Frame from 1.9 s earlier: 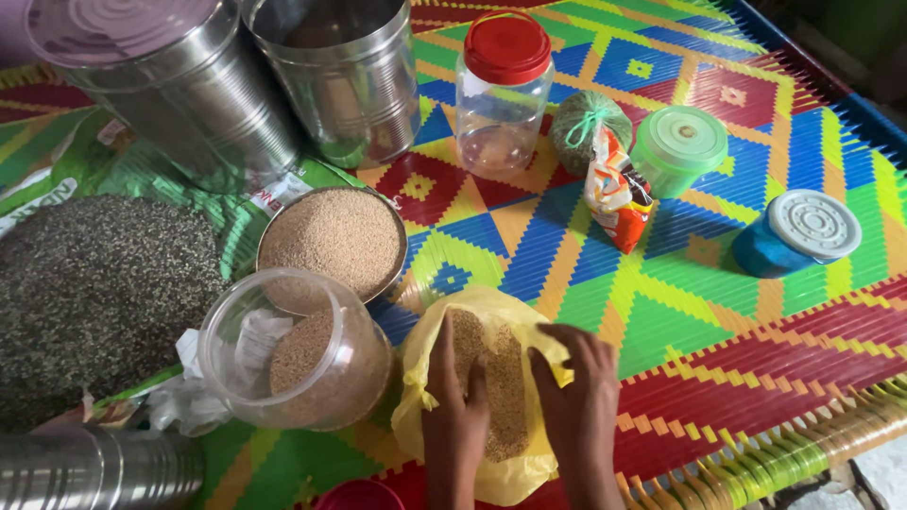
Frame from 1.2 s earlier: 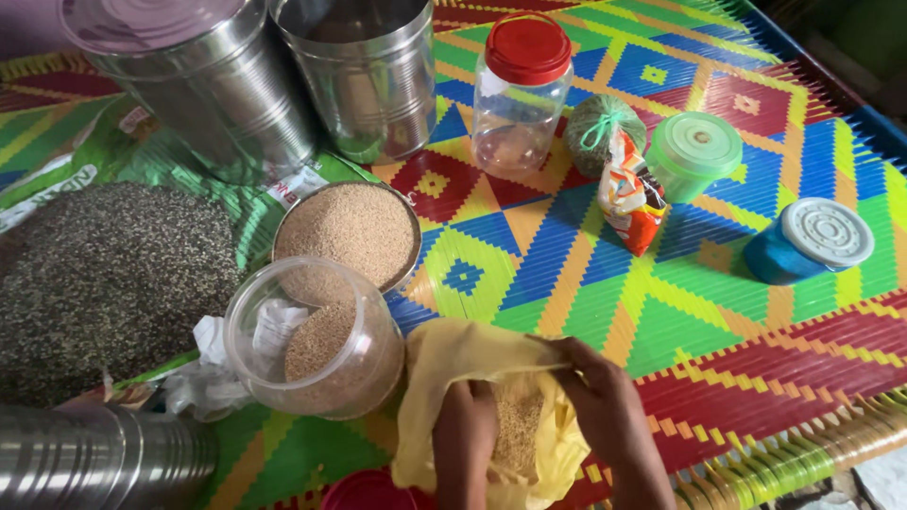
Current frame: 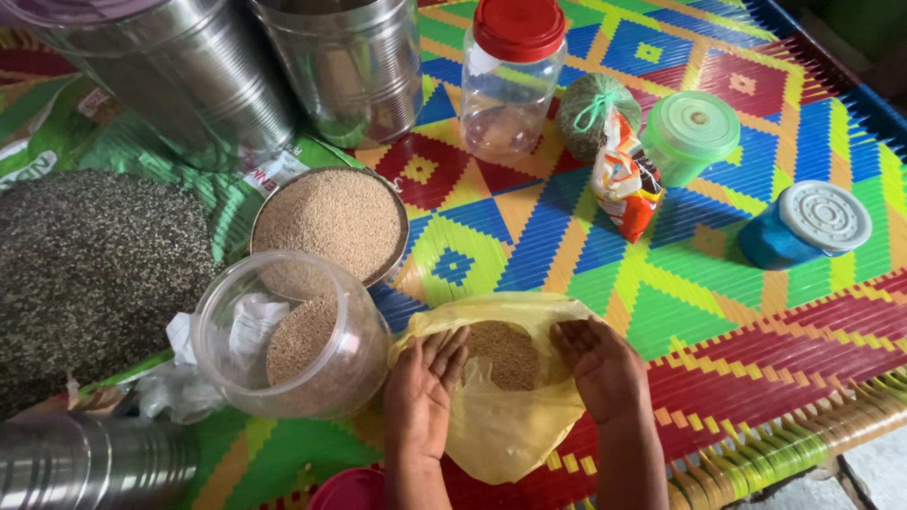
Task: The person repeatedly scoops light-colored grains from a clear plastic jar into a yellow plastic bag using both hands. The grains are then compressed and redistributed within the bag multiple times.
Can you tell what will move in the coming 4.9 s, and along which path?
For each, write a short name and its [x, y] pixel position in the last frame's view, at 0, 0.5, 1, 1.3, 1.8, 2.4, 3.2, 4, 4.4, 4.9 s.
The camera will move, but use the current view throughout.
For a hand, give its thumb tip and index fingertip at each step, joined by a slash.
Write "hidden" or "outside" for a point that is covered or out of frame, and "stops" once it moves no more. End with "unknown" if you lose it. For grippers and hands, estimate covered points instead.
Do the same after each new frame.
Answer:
yellow plastic bag of grain: [500, 380] [508, 382] [512, 380] [524, 379] [518, 379] [511, 384] stops
left hand: [408, 339]/[439, 325] [455, 339]/[470, 315] [485, 339]/[490, 316] [497, 352]/[490, 320] [493, 343]/[489, 323] [479, 351]/[485, 335] [488, 345]/[526, 338] [280, 322]/[355, 294] [153, 278]/[203, 247] [157, 281]/[217, 251]
right hand: [598, 316]/[578, 314] [497, 457]/[480, 441] [539, 371]/[532, 349] [533, 371]/[539, 351] [535, 358]/[533, 338] [556, 351]/[535, 336] [594, 350]/[576, 339] [449, 284]/[429, 293] [296, 234]/[266, 234] [259, 254]/[224, 261]

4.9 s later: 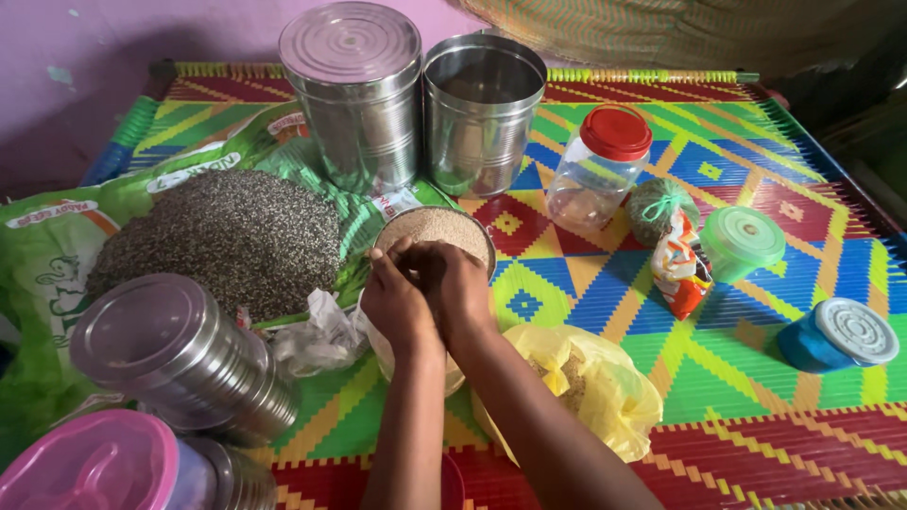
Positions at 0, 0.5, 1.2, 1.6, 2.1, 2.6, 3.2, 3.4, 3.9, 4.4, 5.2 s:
yellow plastic bag of grain: [574, 394] [574, 394] [574, 394] [574, 395] [565, 409] [577, 394] [574, 393] [577, 383] [570, 389] [595, 398] [587, 408]
left hand: [374, 249]/[409, 239] [378, 255]/[419, 244] [612, 368]/[649, 373] [534, 387]/[534, 382] [534, 385]/[528, 373] [563, 416]/[550, 386] [578, 408]/[568, 377] [534, 383]/[522, 350] [555, 368]/[542, 361] [583, 384]/[575, 358] [534, 384]/[527, 367]
right hand: [439, 247]/[413, 247] [469, 244]/[452, 246] [679, 389]/[667, 384] [591, 365]/[576, 355] [588, 367]/[568, 363] [614, 374]/[575, 350] [649, 369]/[639, 359] [652, 368]/[639, 356] [614, 387]/[646, 361] [655, 375]/[635, 376] [697, 380]/[678, 385]

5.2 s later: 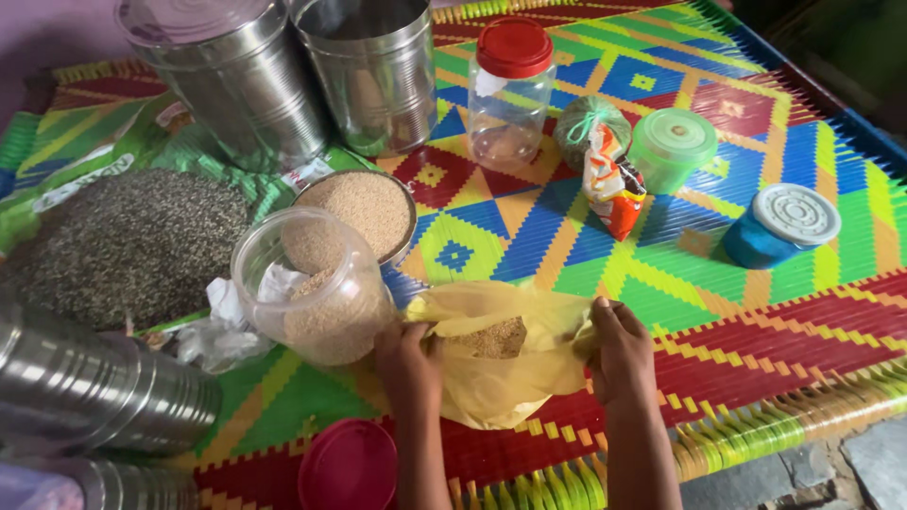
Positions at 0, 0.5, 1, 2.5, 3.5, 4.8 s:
yellow plastic bag of grain: [496, 350] [487, 347] [460, 351] [472, 359] [480, 349] [480, 349]
left hand: [439, 336]/[430, 320] [402, 320]/[419, 324] [392, 324]/[413, 314] [393, 331]/[385, 319] [473, 323]/[461, 305] [434, 317]/[462, 305]
right hand: [603, 299]/[588, 309] [582, 293]/[598, 279] [458, 380]/[459, 315] [468, 430]/[451, 403] [499, 326]/[483, 322] [511, 322]/[490, 309]

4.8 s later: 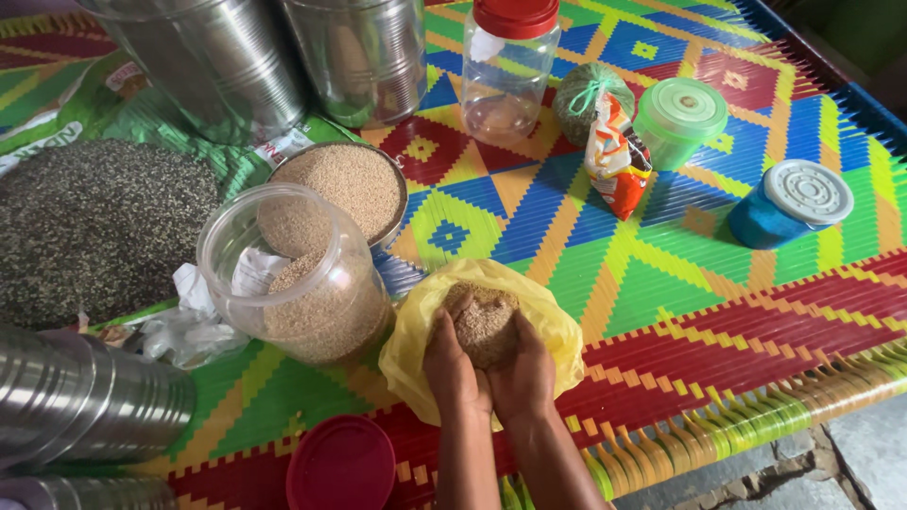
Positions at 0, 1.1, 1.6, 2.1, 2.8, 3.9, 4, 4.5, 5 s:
left hand: [437, 311]/[467, 298] [335, 256]/[400, 253] [196, 196]/[240, 171] [224, 195]/[263, 175] [379, 261]/[418, 251] [481, 293]/[479, 279] [472, 292]/[477, 276] [501, 295]/[494, 282] [500, 299]/[495, 285]
right hand: [520, 315]/[496, 300] [480, 245]/[461, 249] [294, 166]/[271, 164] [281, 187]/[255, 190] [468, 245]/[453, 245] [516, 320]/[496, 316] [507, 321]/[489, 305] [535, 331]/[536, 306] [551, 318]/[555, 294]

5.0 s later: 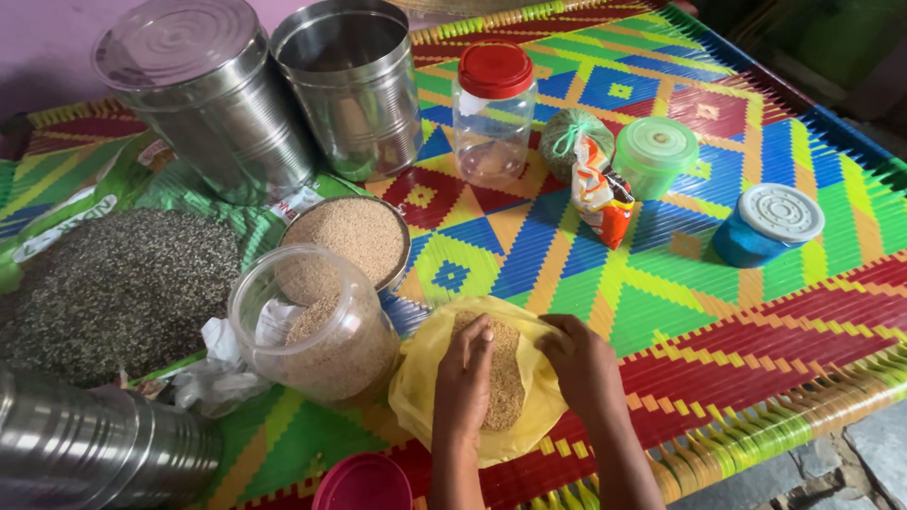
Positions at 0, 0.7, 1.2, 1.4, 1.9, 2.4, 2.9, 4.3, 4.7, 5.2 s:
yellow plastic bag of grain: [482, 380] [488, 379] [491, 371] [497, 350] [495, 377] [487, 368] stops
left hand: [487, 330]/[485, 316] [464, 324]/[469, 316] [453, 324]/[462, 315] [454, 322]/[463, 308] [464, 327]/[465, 319] [437, 333]/[460, 342] [470, 332]/[462, 320] [445, 344]/[458, 332] [433, 342]/[459, 326] [439, 342]/[479, 336]
right hand: [539, 344]/[543, 321] [512, 377]/[507, 353] [493, 384]/[488, 371] [508, 372]/[505, 357] [486, 369]/[481, 349] [480, 387]/[456, 375] [511, 376]/[513, 354] [521, 348]/[504, 335] [523, 339]/[501, 324] [536, 338]/[520, 333]

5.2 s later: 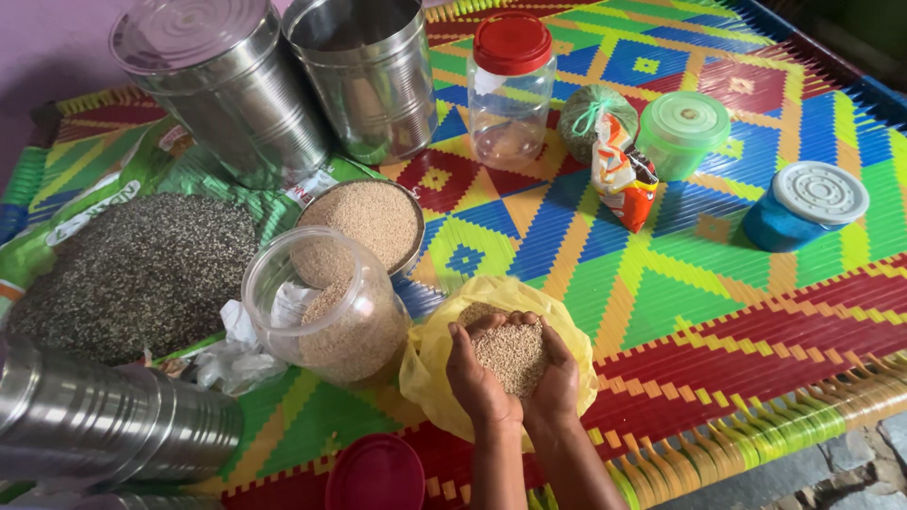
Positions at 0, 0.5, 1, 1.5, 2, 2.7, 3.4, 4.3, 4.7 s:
left hand: [449, 329]/[490, 324] [455, 333]/[497, 329] [422, 325]/[467, 316] [232, 226]/[282, 207] [227, 233]/[265, 216] [250, 253]/[285, 241] [455, 329]/[477, 312] [508, 309]/[487, 298] [494, 314]/[496, 299]
right hand: [549, 326]/[532, 321] [554, 327]/[538, 324] [533, 311]/[516, 308] [352, 191]/[335, 194] [298, 211]/[279, 216] [362, 212]/[341, 217] [506, 317]/[492, 307] [517, 327]/[504, 328] [531, 337]/[511, 325]

